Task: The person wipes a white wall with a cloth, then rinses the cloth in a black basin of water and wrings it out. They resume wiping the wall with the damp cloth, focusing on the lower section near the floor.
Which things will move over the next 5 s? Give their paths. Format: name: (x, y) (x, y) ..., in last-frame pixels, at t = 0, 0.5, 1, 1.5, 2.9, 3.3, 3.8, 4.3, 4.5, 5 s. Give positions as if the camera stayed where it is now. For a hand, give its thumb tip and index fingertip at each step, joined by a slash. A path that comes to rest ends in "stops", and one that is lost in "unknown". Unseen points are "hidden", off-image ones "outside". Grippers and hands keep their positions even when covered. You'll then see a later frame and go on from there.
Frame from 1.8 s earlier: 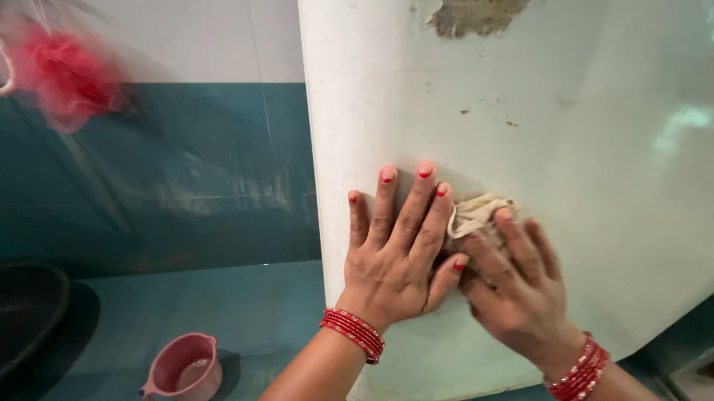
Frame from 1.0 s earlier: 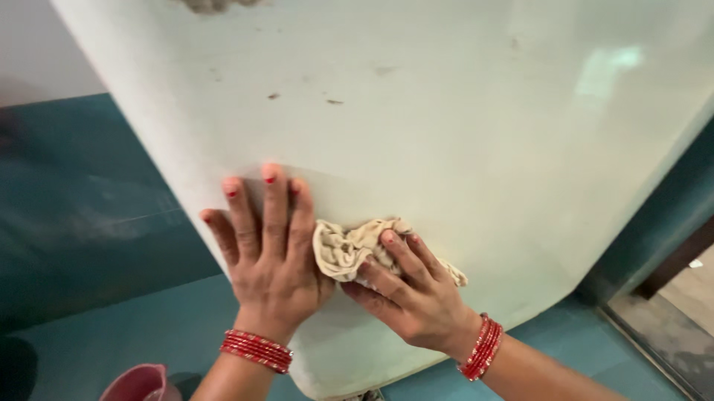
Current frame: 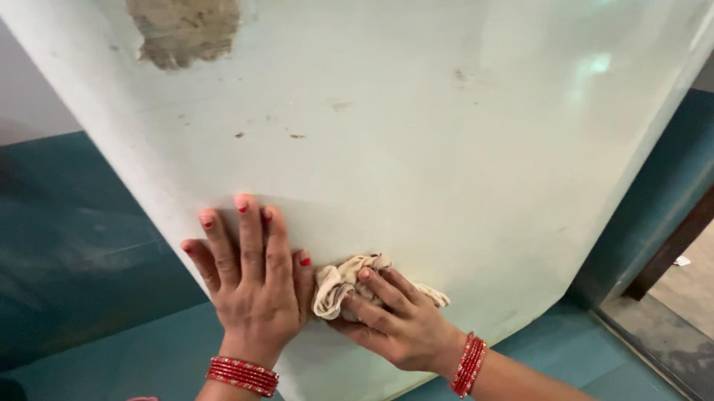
beige cleaning cloth: (355, 284) (447, 183) (360, 226) (429, 141) (497, 55) (406, 84) (546, 69) (491, 40) (524, 31) (599, 91)
left hand: (301, 252)/(269, 207) (298, 248)/(267, 203) (300, 253)/(265, 210) (295, 254)/(261, 211) (390, 122)/(384, 52) (387, 132)/(380, 69) (382, 125)/(373, 56) (448, 81)/(466, 7) (446, 83)/(457, 3) (458, 86)/(475, 4)
right hand: (352, 330)/(340, 322) (440, 215)/(431, 198) (358, 272)/(344, 263) (422, 180)/(411, 160) (473, 102)/(467, 64) (408, 134)/(388, 108) (513, 103)/(532, 61) (467, 94)/(468, 54) (502, 92)/(509, 40) (587, 96)/(623, 64)

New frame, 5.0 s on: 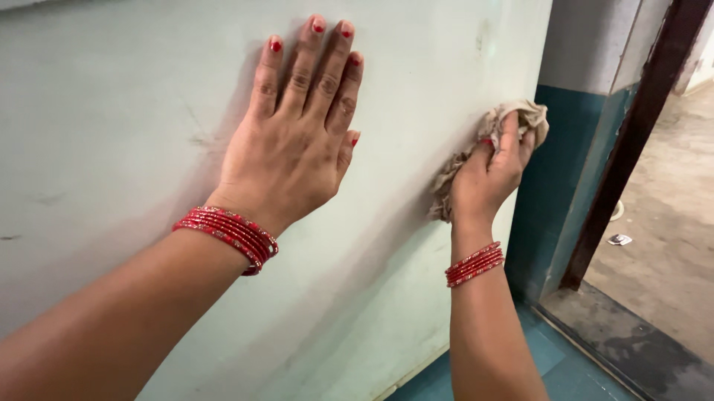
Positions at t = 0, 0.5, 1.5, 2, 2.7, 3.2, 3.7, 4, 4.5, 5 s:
beige cleaning cloth: (500, 131) (454, 71) (461, 81) (490, 16) (520, 72) (476, 65) (517, 57) (516, 102) (491, 121) (506, 115)
left hand: (354, 132)/(355, 53) (362, 136)/(363, 55) (408, 135)/(420, 50) (411, 146)/(422, 53) (419, 161)/(440, 61) (422, 164)/(441, 69) (415, 161)/(438, 67) (415, 163)/(433, 67) (421, 162)/(436, 61) (421, 158)/(438, 55)
right hand: (490, 136)/(514, 106) (431, 111)/(448, 61) (441, 111)/(480, 69) (501, 7)/outside (507, 90)/(542, 59) (495, 4)/outside (534, 28)/(530, 13) (527, 94)/(525, 80) (484, 134)/(504, 106) (503, 123)/(519, 96)

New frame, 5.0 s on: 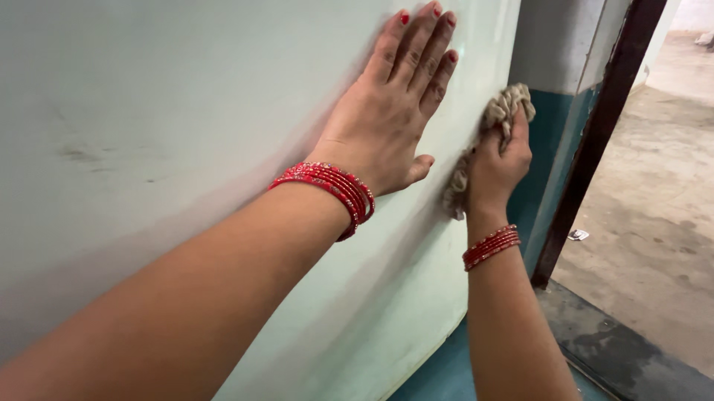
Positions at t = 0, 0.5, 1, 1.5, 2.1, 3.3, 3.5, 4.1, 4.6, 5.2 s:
beige cleaning cloth: (502, 115) (485, 213) (482, 192) (472, 155) (477, 216) (464, 263) (454, 277) (461, 204) (465, 204) (458, 209)
left hand: (429, 156)/(454, 47) (427, 154)/(452, 44) (434, 156)/(457, 49) (437, 156)/(457, 50) (433, 156)/(453, 57) (425, 159)/(445, 65) (424, 160)/(444, 67) (423, 173)/(442, 82) (437, 208)/(461, 149) (425, 274)/(453, 231)
right hand: (499, 123)/(514, 97) (497, 208)/(503, 195) (482, 196)/(495, 179) (455, 179)/(472, 150) (475, 220)/(492, 204) (477, 261)/(480, 253) (468, 276)/(467, 264) (451, 223)/(465, 201) (455, 219)/(472, 196) (472, 228)/(457, 199)

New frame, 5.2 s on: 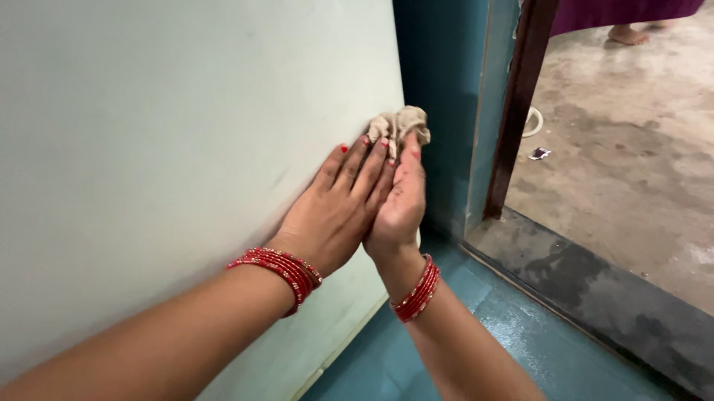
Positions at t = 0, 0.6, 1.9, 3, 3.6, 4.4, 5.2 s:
beige cleaning cloth: (398, 129) (401, 148) (374, 210) (382, 226) (383, 268) (394, 246) (357, 279)
left hand: (364, 211)/(392, 157) (387, 226)/(401, 180) (368, 288)/(378, 254) (368, 300)/(375, 266) (368, 328)/(374, 299) (378, 301)/(383, 276) (338, 335)/(341, 304)
right hand: (413, 152)/(399, 117) (412, 168)/(398, 154) (376, 218)/(371, 206) (385, 229)/(376, 227) (391, 266)/(384, 261) (400, 249)/(403, 243) (361, 282)/(365, 269)

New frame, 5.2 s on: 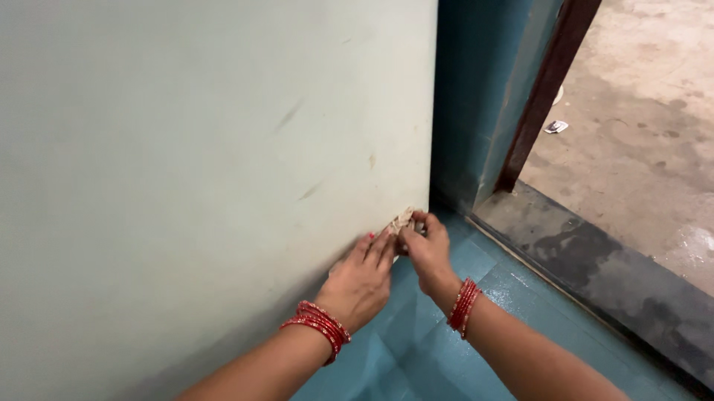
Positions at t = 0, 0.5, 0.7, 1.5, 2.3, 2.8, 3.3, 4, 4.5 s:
beige cleaning cloth: (400, 225) (401, 218) (399, 219) (384, 213) (378, 253) (366, 236) (369, 252) (330, 209) (350, 212)
left hand: (379, 280)/(383, 249) (378, 283)/(385, 251) (367, 287)/(374, 264) (360, 273)/(360, 245) (355, 311)/(350, 291) (338, 297)/(337, 271) (344, 311)/(342, 290) (303, 271)/(305, 246) (316, 291)/(336, 259)
right hand: (403, 228)/(408, 215) (403, 221)/(419, 202) (401, 223)/(418, 203) (391, 213)/(405, 198) (383, 254)/(395, 239) (376, 256)/(387, 217) (374, 266)/(383, 235) (350, 248)/(351, 201) (347, 263)/(330, 226)

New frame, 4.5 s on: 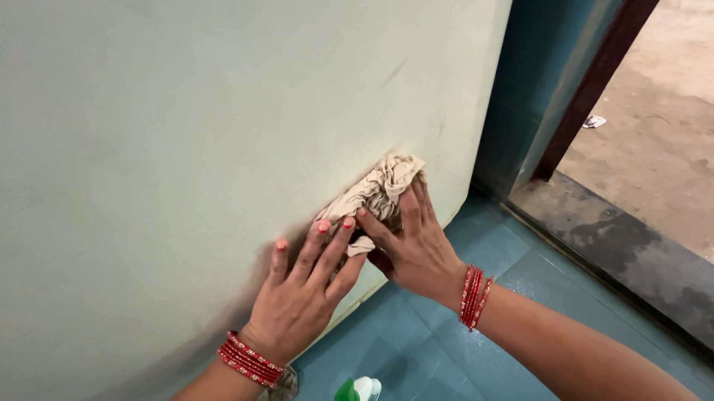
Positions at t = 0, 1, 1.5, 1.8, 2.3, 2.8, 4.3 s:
beige cleaning cloth: (374, 198) (377, 237) (358, 247) (346, 268) (342, 281) (315, 253) (283, 252)
left hand: (336, 275)/(358, 244) (337, 305)/(350, 266) (315, 327)/(317, 298) (306, 346)/(314, 316) (309, 355)/(312, 324) (265, 335)/(273, 305) (241, 331)/(237, 302)
right hand: (366, 250)/(356, 210) (375, 276)/(363, 246) (357, 281)/(336, 262) (351, 300)/(325, 284) (353, 312)/(328, 297) (318, 289)/(287, 273) (286, 292)/(247, 285)

